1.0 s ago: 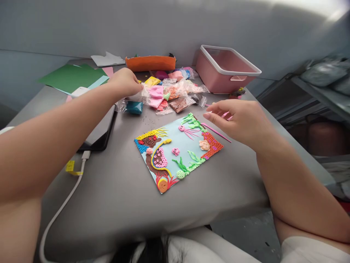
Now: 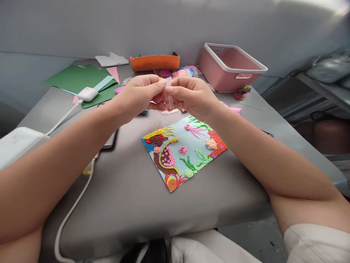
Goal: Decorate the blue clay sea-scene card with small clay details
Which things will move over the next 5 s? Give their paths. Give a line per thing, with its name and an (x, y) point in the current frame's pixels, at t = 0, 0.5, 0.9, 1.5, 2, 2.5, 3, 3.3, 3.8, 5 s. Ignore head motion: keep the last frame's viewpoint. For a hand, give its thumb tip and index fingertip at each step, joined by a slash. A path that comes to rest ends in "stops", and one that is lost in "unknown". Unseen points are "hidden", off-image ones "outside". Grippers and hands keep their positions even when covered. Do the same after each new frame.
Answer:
pink clay bag: (168, 91) (165, 94) (165, 94) (166, 90) (169, 82) (166, 95) (164, 111) (160, 124) (162, 112) (163, 97)
left hand: (166, 80)/(165, 95) (172, 84)/(161, 95) (169, 81)/(162, 94) (172, 93)/(166, 99) (173, 90)/(160, 94) (183, 107)/(160, 88) (181, 96)/(179, 100) (181, 111)/(182, 115) (179, 112)/(174, 87) (178, 91)/(165, 73)
right hand: (160, 85)/(168, 95) (164, 93)/(164, 96) (167, 97)/(163, 94) (160, 93)/(169, 97) (177, 83)/(183, 85) (172, 81)/(178, 90) (167, 95)/(164, 91) (170, 109)/(165, 107) (172, 93)/(178, 88) (167, 87)/(169, 88)

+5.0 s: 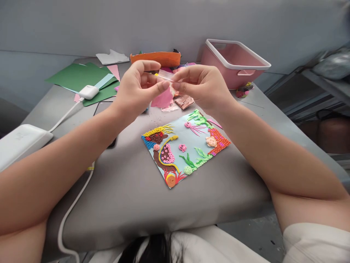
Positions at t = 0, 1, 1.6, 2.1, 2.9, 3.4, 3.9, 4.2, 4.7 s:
pink clay bag: (162, 94) (168, 99) (162, 115) stops
golden yellow clay bag: hidden hidden hidden (160, 53) (171, 74) (172, 79) (173, 85) (170, 79) (167, 83)
left hand: (177, 88)/(165, 69) (180, 88)/(167, 91) unknown
right hand: (167, 83)/(169, 85) (166, 83)/(173, 91) (178, 88)/(175, 81) (171, 77)/(179, 75) (173, 77)/(179, 82) (170, 92)/(184, 93) (171, 85)/(185, 83) (179, 76)/(181, 80) (177, 87)/(171, 77)

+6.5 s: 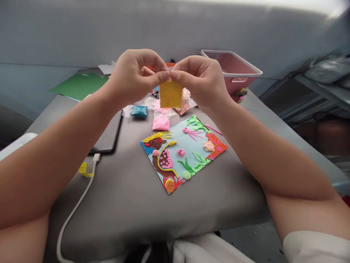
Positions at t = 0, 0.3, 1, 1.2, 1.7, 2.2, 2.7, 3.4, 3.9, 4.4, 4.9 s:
golden yellow clay bag: (171, 92) (174, 99) (171, 106) stops
lemon yellow clay bag: (140, 89) (140, 89) (150, 70) (149, 84) (158, 92) (165, 91) (158, 90) (159, 84) (156, 87) (152, 89) (152, 88)
left hand: (173, 77)/(165, 77) (147, 86)/(139, 82) (156, 71)/(151, 67) (156, 81)/(153, 77) (161, 79)/(158, 95) (170, 94)/(168, 98) (161, 99)/(155, 104) (160, 80)/(157, 73) (159, 69)/(158, 83) (162, 78)/(158, 84) (168, 80)/(158, 81)
right hand: (166, 73)/(172, 79) (177, 88)/(176, 80) (169, 76)/(174, 86) (164, 86)/(170, 91) (159, 94)/(173, 101) (166, 95)/(175, 98) (170, 96)/(167, 101) (166, 89)/(162, 79) unknown

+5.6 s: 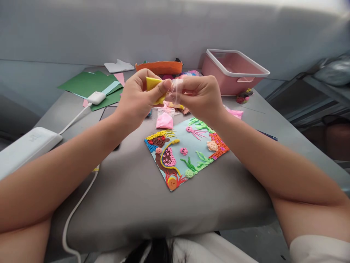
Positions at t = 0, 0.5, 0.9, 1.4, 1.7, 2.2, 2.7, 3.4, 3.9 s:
lemon yellow clay bag: (157, 88) (161, 85) (161, 82) (161, 85) (155, 83) (158, 88) (173, 92) (175, 101) (170, 101)
piece of yellow clay: hidden hidden hidden (178, 87) (227, 37) (191, 93) (191, 89) (192, 84) (189, 84)
left hand: (174, 81)/(157, 88) (172, 86)/(169, 90) (173, 81)/(172, 87) (177, 82)/(172, 90) (165, 83)/(160, 78) (165, 87)/(159, 78) (174, 96)/(167, 86) (179, 84)/(170, 91) (172, 81)/(165, 87)
right hand: (157, 97)/(174, 102) (161, 93)/(179, 99) (163, 93)/(171, 92) (163, 96)/(172, 95) (223, 34)/(223, 26) (182, 73)/(176, 78) (176, 75)/(183, 81) (168, 85)/(179, 92) (166, 82)/(177, 87)

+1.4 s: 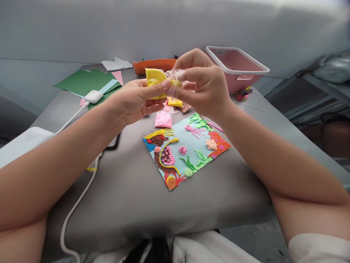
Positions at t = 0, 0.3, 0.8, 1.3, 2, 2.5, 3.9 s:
lemon yellow clay bag: (158, 83) (152, 81) (156, 86) (171, 90) (173, 99) (168, 100) (147, 90)
piece of yellow clay: (176, 84) (226, 32) (189, 91) (190, 87) (190, 82) (187, 82) hidden
left hand: (175, 80)/(170, 88) (162, 81)/(158, 75) (163, 85)/(157, 76) (173, 94)/(165, 84) (177, 81)/(168, 88) (169, 79)/(163, 85) (181, 148)/(173, 136)
right hand: (160, 93)/(169, 93) (222, 30)/(222, 21) (180, 71)/(175, 76) (174, 72)/(181, 78) (166, 83)/(177, 90) (163, 80)/(175, 85) (171, 141)/(170, 142)

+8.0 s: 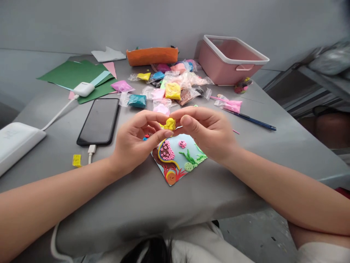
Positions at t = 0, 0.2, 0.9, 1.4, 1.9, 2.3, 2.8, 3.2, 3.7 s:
piece of yellow clay: (170, 124) (171, 128) (170, 137) (177, 128) (179, 132) (177, 125) (171, 130) (172, 128) (174, 121)
left hand: (174, 136)/(169, 122) (174, 137)/(173, 125) (174, 142)/(177, 144) (182, 153)/(182, 131) (181, 146)/(176, 152) (183, 139)/(179, 147) (179, 127)/(172, 135) (184, 133)/(176, 135) (179, 130)/(185, 120)
right hand: (177, 119)/(170, 121) (169, 137)/(176, 122) (176, 137)/(172, 138) (175, 133)/(174, 121) (182, 122)/(180, 131) (173, 130)/(171, 119) (173, 136)/(158, 132) (175, 126)/(173, 130) (177, 128)/(172, 112)

